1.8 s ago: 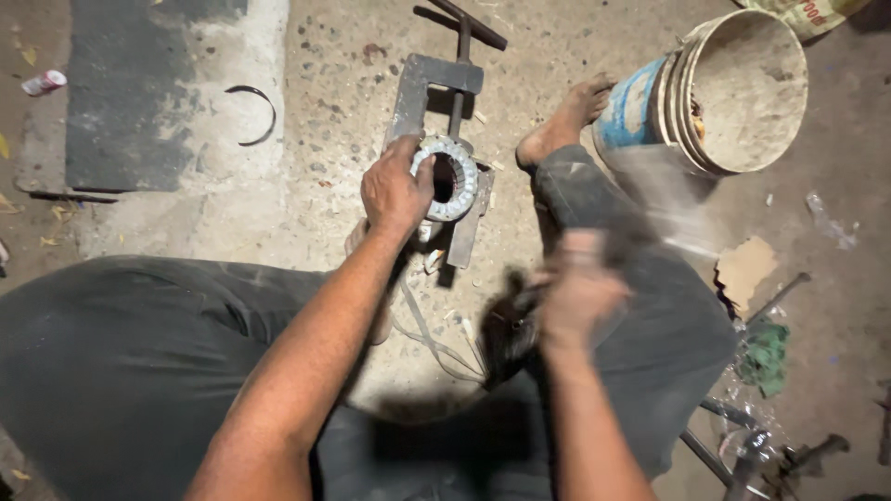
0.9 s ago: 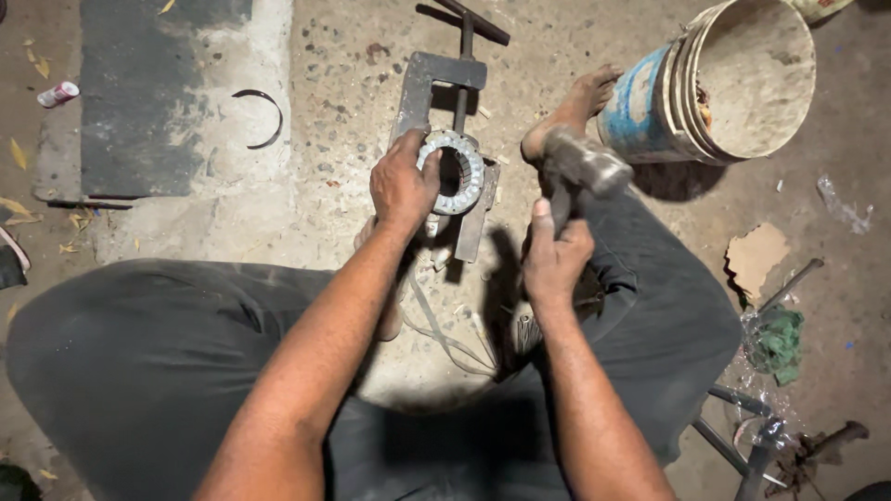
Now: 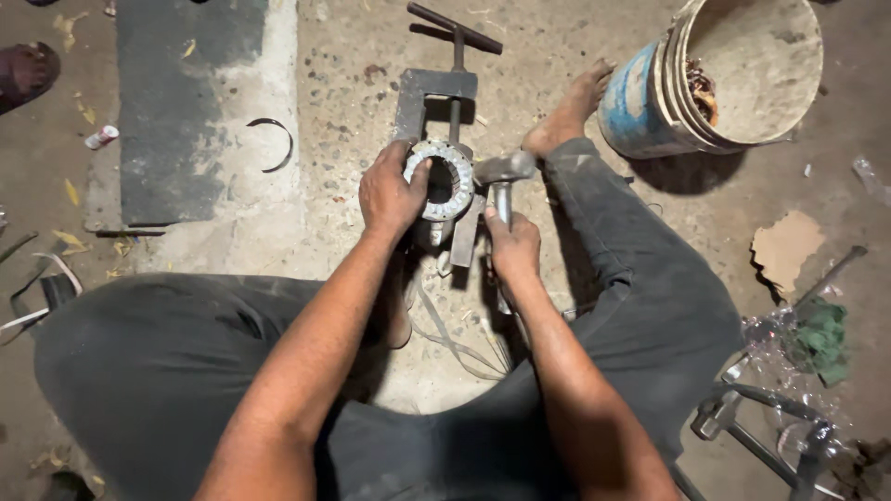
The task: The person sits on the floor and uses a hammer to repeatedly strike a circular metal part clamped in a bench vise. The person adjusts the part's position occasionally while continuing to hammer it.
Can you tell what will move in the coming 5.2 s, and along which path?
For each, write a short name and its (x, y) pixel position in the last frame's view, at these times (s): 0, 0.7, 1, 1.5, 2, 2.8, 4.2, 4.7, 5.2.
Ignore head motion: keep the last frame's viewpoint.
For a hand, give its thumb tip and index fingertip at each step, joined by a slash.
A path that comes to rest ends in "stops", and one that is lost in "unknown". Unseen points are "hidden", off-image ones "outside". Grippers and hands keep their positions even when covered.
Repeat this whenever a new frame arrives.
steel club hammer: (503, 195) (533, 191) (526, 187) (541, 166) (557, 175) (582, 164) (544, 245) (590, 223) (639, 224)
ring-shaped metal stator: (439, 181) (432, 206) stops
left hand: (423, 162)/(407, 142) (452, 153)/(453, 146) (464, 170)/(464, 157) (446, 179)/(469, 162) (451, 159)/(443, 156) (486, 239)/(486, 234) (479, 350)/(479, 345) (485, 345)/(485, 338) (465, 235)/(460, 223)
right hand: (489, 209)/(492, 226) (510, 202)/(507, 220) (505, 201)/(502, 220) (519, 198)/(525, 216) (537, 202)/(532, 222) (565, 198)/(556, 209) (532, 306)/(518, 317) (566, 252)/(562, 269) (601, 242)/(599, 253)

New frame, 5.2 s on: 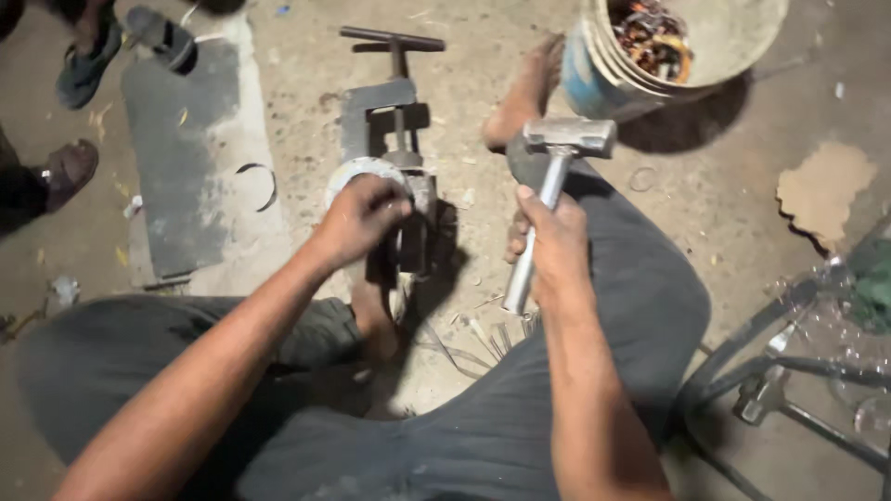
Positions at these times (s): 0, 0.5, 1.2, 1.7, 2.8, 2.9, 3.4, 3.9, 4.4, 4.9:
steel club hammer: (558, 167) (490, 165) (457, 154) (439, 166) (428, 158) (418, 160) (455, 160) (401, 163) (400, 165) (455, 153)
thin pointed metal punch: hidden (351, 141) (370, 150) (344, 137) (366, 153) (369, 152) (350, 144) (356, 149) (362, 154) (369, 159)
left hand: (405, 211)/(401, 201) (382, 159)/(375, 149) (395, 171)/(393, 150) (385, 156)/(378, 146) (394, 171)/(393, 151) (394, 170)/(395, 148) (387, 158)/(381, 150) (393, 169)/(389, 149) (390, 169)/(387, 149) (390, 174)/(392, 157)
right hand: (521, 192)/(525, 205) (465, 193)/(468, 201) (435, 197)/(445, 205) (427, 209)/(439, 220) (412, 198)/(432, 191) (409, 201)/(431, 202) (437, 199)/(445, 210) (402, 204)/(422, 199) (400, 206)/(422, 205) (436, 192)/(446, 205)

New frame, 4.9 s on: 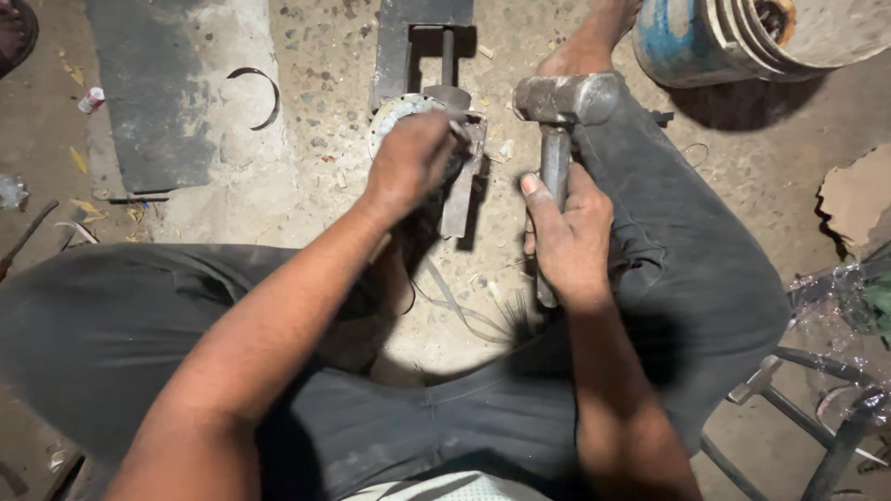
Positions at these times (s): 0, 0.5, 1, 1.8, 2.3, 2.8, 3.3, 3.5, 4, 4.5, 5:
steel club hammer: (557, 132) (564, 132) (490, 152) (509, 146) (513, 147) (631, 131) (655, 140) (657, 130) (680, 132) (631, 132) (601, 134)
thin pointed metal punch: (457, 128) (450, 124) (456, 126) (464, 130) (464, 127) (502, 174) (522, 207) (529, 218) stops
thin metal punch: hidden hidden hidden hidden hidden hidden hidden hidden hidden (440, 106) (463, 114)
left hand: (452, 137)/(460, 117) (458, 135)/(455, 115) (459, 139)/(456, 121) (461, 141)/(458, 121) (463, 140)/(460, 118) (498, 192)/(488, 183) (524, 262)/(525, 257) (518, 268)/(517, 267) (522, 223)/(531, 219) (448, 117)/(445, 111) (463, 135)/(459, 117)
right hand: (527, 177)/(532, 192) (530, 177)/(533, 192) (491, 200)/(511, 190) (502, 192)/(525, 199) (507, 194)/(523, 187) (590, 161)/(584, 176) (620, 170)/(609, 186) (621, 167)/(607, 183) (636, 168)/(629, 186) (594, 170)/(584, 184) (567, 173)/(553, 181)

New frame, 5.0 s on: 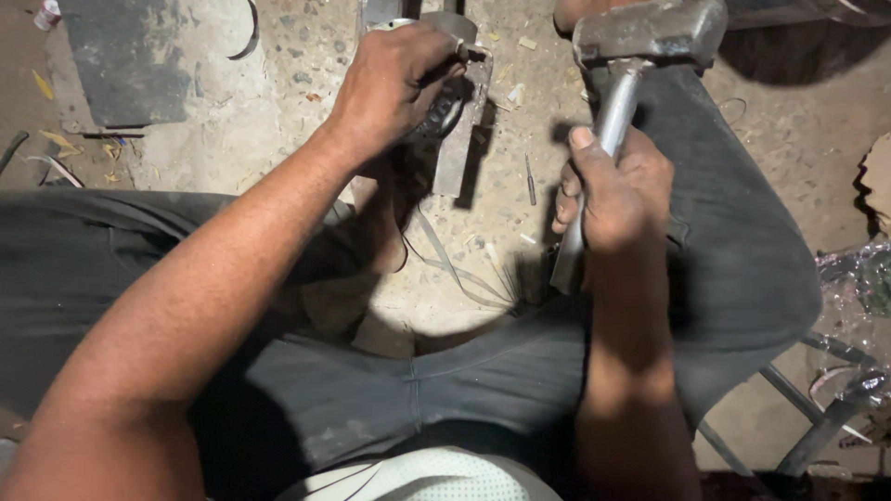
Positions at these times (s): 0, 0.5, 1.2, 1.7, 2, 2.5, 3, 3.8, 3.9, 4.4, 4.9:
steel club hammer: (625, 81) (576, 74) (592, 81) (589, 78) (589, 77) (511, 79) (545, 75) (529, 71) (565, 71) (584, 67) (585, 70)
thin metal punch: (458, 49) (448, 22) (437, 16) (442, 34) (449, 42) (458, 56) (464, 47) (461, 36) (457, 36) (453, 42) (454, 47)
left hand: (457, 75)/(454, 52) (449, 54)/(442, 25) (446, 32)/(437, 25) (455, 63)/(445, 49) (456, 71)/(448, 53) (443, 85)/(452, 54) (449, 78)/(452, 51) stops
right hand: (577, 129)/(560, 138) (538, 139)/(540, 161) (554, 139)/(543, 154) (550, 140)/(541, 153) (547, 138)/(543, 159) (502, 159)/(521, 161) (515, 147)/(523, 158) (510, 146)/(516, 143) (533, 144)/(533, 135) (538, 142)/(549, 163) (537, 142)/(549, 143)

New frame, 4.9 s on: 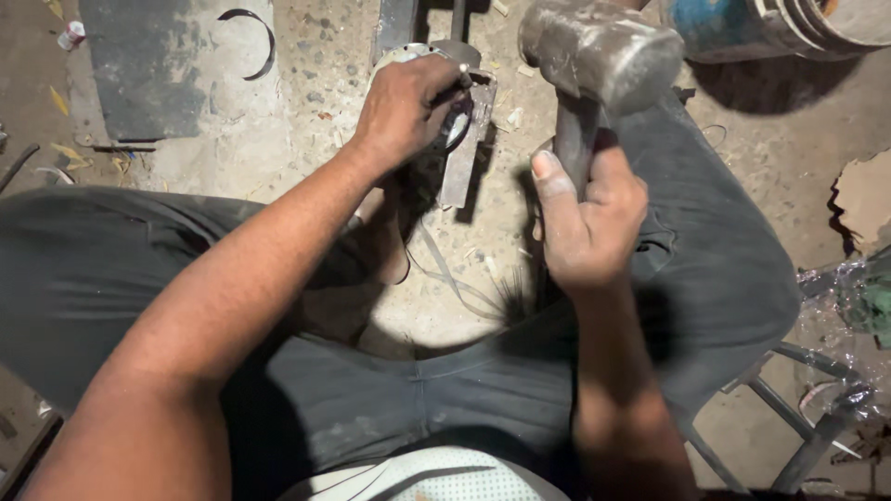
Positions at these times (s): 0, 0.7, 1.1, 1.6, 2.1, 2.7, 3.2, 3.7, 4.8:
steel club hammer: (585, 92) (512, 85) (519, 92) (555, 105) (576, 99) (503, 132) (530, 92) (520, 80) (595, 101)
thin metal punch: (462, 72) hidden hidden hidden (452, 58) (450, 57) (480, 82) hidden (480, 82)
left hand: (459, 98)/(458, 75) (454, 99)/(463, 71) (452, 106)/(465, 73) (453, 126)/(474, 106) (466, 91)/(460, 70) (458, 92)/(463, 62) (463, 105)/(475, 66) (449, 93)/(474, 59) (464, 112)/(471, 85)
right hand: (543, 154)/(552, 155) (499, 153)/(520, 159) (511, 144)/(533, 130) (530, 162)/(548, 160) (542, 155)/(560, 180) (501, 173)/(524, 172) (515, 149)/(534, 156) (507, 143)/(525, 150) (560, 158)/(578, 177)

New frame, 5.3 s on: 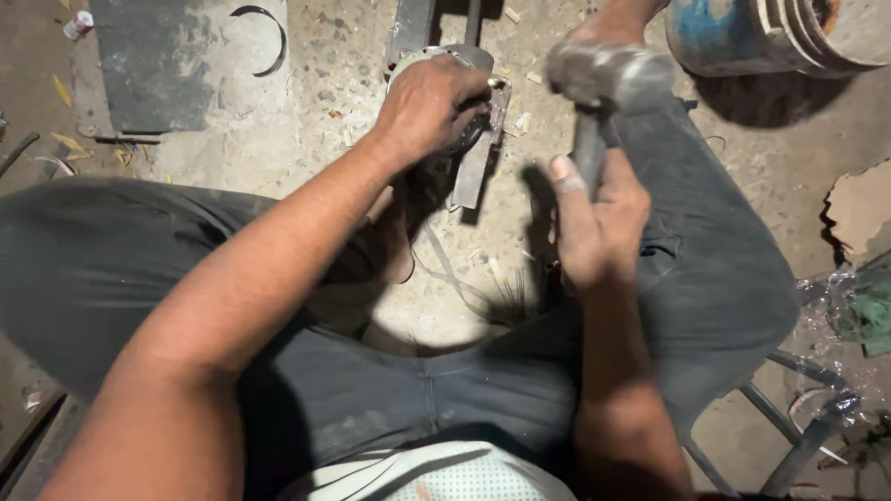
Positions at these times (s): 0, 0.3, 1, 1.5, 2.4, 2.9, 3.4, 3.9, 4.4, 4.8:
steel club hammer: (596, 109) (627, 116) (686, 131) (631, 109) (549, 133) (583, 132) (615, 131) (617, 130) (606, 124) (558, 135)
thin metal punch: (490, 84) (485, 83) (491, 93) (457, 42) (498, 100) (490, 87) (491, 89) stops
left hand: (478, 110)/(482, 88) (476, 110)/(475, 89) (476, 115)/(477, 98) (480, 85)/(479, 71) (464, 123)/(491, 98) (479, 107)/(479, 91) (448, 91)/(465, 62) (443, 75)/(440, 55) (476, 124)/(483, 90) (471, 130)/(486, 89)
right hand: (560, 161)/(573, 183) (582, 170)/(586, 187) (582, 179)/(583, 176) (587, 156)/(581, 168) (529, 180)/(544, 187) (548, 179)/(552, 199) (581, 167)/(568, 185) (579, 169)/(568, 185) (570, 174)/(565, 195) (534, 182)/(550, 189)

